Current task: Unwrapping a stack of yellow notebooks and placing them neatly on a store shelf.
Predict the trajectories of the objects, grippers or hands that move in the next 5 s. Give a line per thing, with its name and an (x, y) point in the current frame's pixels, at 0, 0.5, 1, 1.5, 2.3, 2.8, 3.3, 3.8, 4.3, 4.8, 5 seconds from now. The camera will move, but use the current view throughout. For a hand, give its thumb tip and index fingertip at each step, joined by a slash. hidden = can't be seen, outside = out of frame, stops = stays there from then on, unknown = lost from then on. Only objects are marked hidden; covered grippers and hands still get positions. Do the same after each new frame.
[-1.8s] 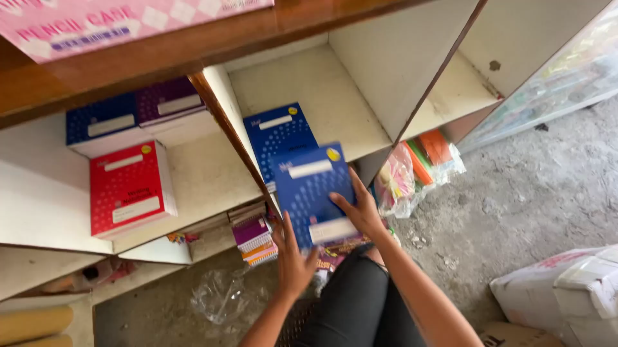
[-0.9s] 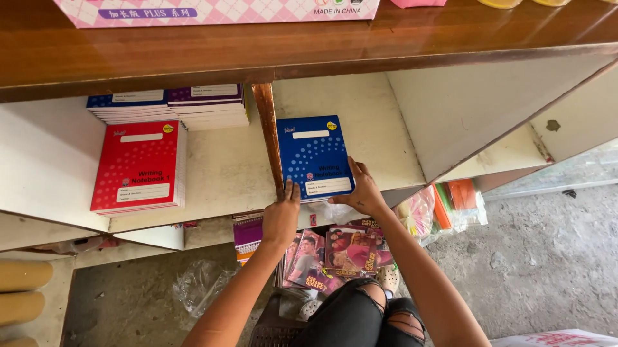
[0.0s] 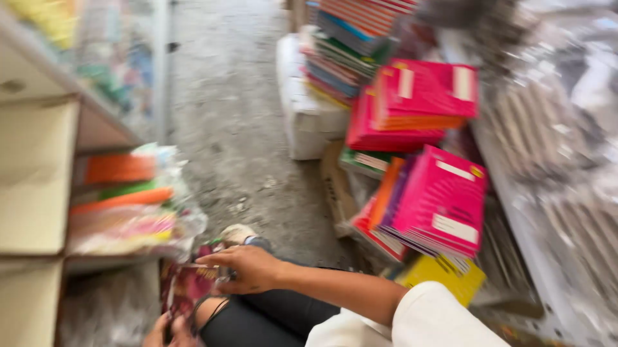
stack of pink notebooks: (442, 200) (442, 200) (461, 198) (465, 198) (452, 238) (454, 231) (344, 229) (399, 203) (452, 201) (483, 204) (483, 204)
right hand: (219, 293)/(199, 260) (460, 234)/(464, 224) (484, 241)/(467, 234) (472, 239)/(458, 236) (465, 272)/(450, 267) (427, 248)/(422, 239) (366, 234)/(361, 227) (414, 225)/(408, 217) (450, 232)/(450, 225) (474, 281)/(458, 276) (454, 307)/(451, 307)

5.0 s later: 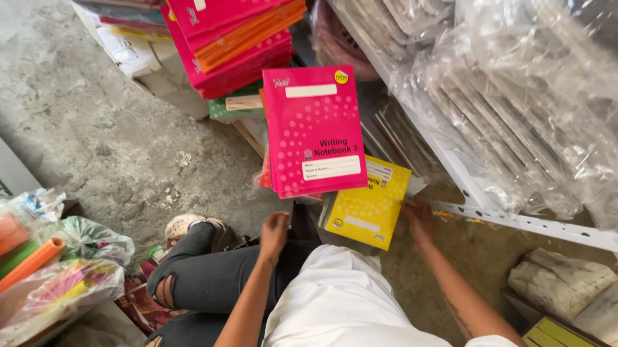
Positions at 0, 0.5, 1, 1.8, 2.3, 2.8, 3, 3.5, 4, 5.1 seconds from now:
stack of yellow notebooks: (368, 204) (383, 210) (394, 208) (391, 263) outside outside (218, 346) outside outside outside
left hand: (287, 214)/(290, 214) (351, 222)/(336, 215) (373, 234)/(346, 211) (349, 288)/(327, 251) unknown
right hand: (406, 203)/(407, 201) (425, 173)/(405, 175) (431, 175)/(421, 173) (429, 188)/(401, 185) (247, 326)/(252, 300) (285, 346)/(263, 296) (286, 343)/(262, 297) (261, 319)/(244, 278) outside/(217, 343) outside

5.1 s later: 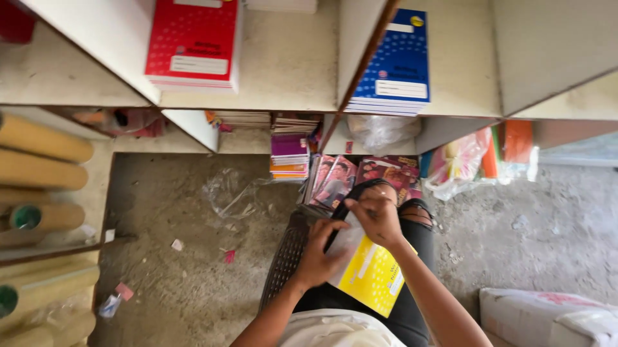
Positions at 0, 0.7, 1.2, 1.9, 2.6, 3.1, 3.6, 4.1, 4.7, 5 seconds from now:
stack of yellow notebooks: (372, 268) (437, 263) (421, 249) (425, 256) (419, 265) (413, 250) (426, 253) (416, 262) (404, 259) (406, 251)
left hand: (344, 242)/(342, 228) (429, 286)/(445, 223) (431, 274)/(447, 228) (398, 289)/(413, 259) (398, 311)/(400, 283) (377, 278)/(362, 262) (423, 257)/(406, 242) (423, 252)/(413, 249) (400, 224)/(397, 234) (380, 221)/(382, 233)
right hand: (347, 205)/(362, 215) (455, 242)/(453, 236) (450, 247)/(447, 251) (445, 271)/(448, 276) (426, 287)/(430, 292) (370, 288)/(397, 275) (399, 284)/(427, 257) (412, 284)/(436, 266) (415, 238)/(425, 250) (409, 235)/(414, 245)

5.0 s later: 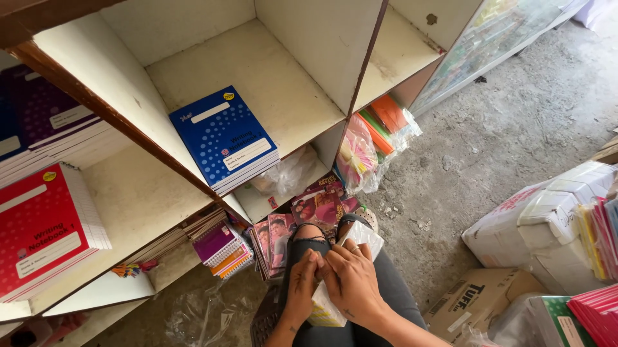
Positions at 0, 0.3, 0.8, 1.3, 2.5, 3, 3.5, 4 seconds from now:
stack of yellow notebooks: (338, 275) (335, 268) (331, 258) (334, 265) (324, 248) (323, 248) (324, 256) (330, 258)
left hand: (312, 259)/(321, 267) (303, 266)/(314, 277) (315, 288)/(312, 273) (348, 296)/(339, 291) (348, 258)/(342, 256) (315, 224)/(306, 216) (332, 225)/(325, 234) (332, 223)/(325, 232)
right hand: (322, 263)/(332, 270) (310, 269)/(325, 276) (303, 270)/(321, 275) (325, 286)/(328, 275) (365, 255)/(368, 245) (312, 253)/(323, 243) (328, 257)/(341, 262) (335, 273)/(352, 277)

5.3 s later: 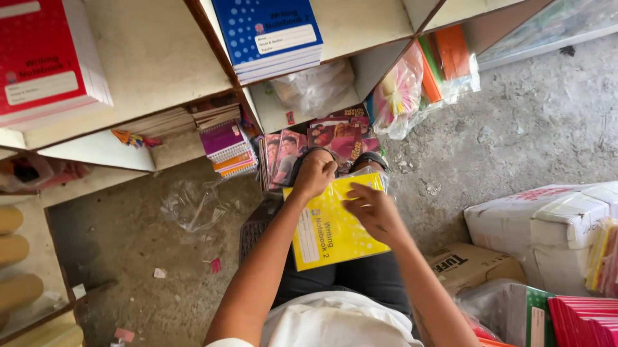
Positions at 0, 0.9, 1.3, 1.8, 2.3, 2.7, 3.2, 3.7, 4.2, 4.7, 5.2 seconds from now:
stack of yellow notebooks: (338, 220) (348, 194) (344, 194) (351, 226) (341, 236) (340, 228) (329, 218) (327, 221) (328, 219) (318, 218) (322, 197)
clear plastic wrapper: hidden hidden hidden hidden hidden hidden hidden hidden hidden (333, 253) (323, 230)
left hand: (336, 162)/(326, 174) (323, 207)/(315, 202) (313, 205)/(311, 208) (346, 249)/(335, 231) (359, 215)/(341, 193) (350, 159)/(333, 179) (337, 165)/(334, 167) (358, 189)/(343, 187) (352, 184)/(341, 193) (318, 175)/(316, 182) (319, 143)/(315, 150)
right hand: (350, 206)/(349, 191) (399, 214)/(398, 198) (303, 244)/(319, 223) (347, 257)/(379, 260) (358, 233)/(368, 221) (347, 202)/(373, 220) (361, 237)/(386, 241) (326, 252)/(351, 224) (328, 238)/(356, 261) (323, 271)/(342, 290) (317, 270)/(311, 260)

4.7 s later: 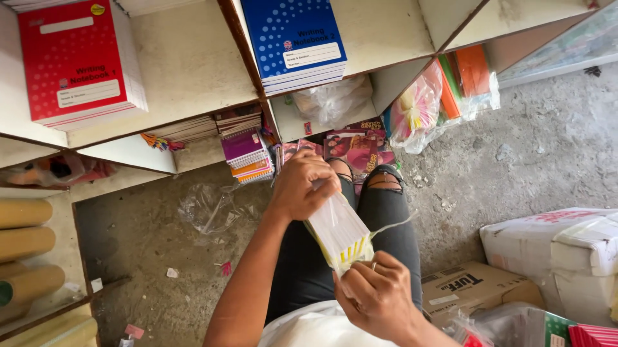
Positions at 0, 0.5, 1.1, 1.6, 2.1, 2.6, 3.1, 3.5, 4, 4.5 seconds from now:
stack of yellow notebooks: (336, 224) (338, 203) (352, 203) (357, 208) (318, 229) (308, 236) (303, 243) (299, 238) (306, 237) (323, 240)
clear plastic wrapper: (350, 258) (339, 236) (341, 238) (375, 265) (330, 272) (310, 263) (299, 259) (295, 253) (305, 265) (317, 273)
left hand: (337, 182)/(334, 189) (337, 151)/(332, 158) (356, 152)/(351, 158) (375, 226)/(356, 183) (308, 233)/(288, 171) (262, 230)/(265, 183) (261, 253)/(243, 193) (273, 249)/(237, 211) (257, 216)/(263, 204) (273, 219)/(276, 198)
right hand: (340, 276)/(359, 295) (332, 275)/(328, 264) (321, 290)/(314, 255) (359, 239)/(396, 192) (316, 266)/(346, 215) (307, 276)/(327, 227) (313, 288)/(326, 236) (308, 286)/(322, 238) (317, 281)/(335, 233) (336, 278)/(356, 233)

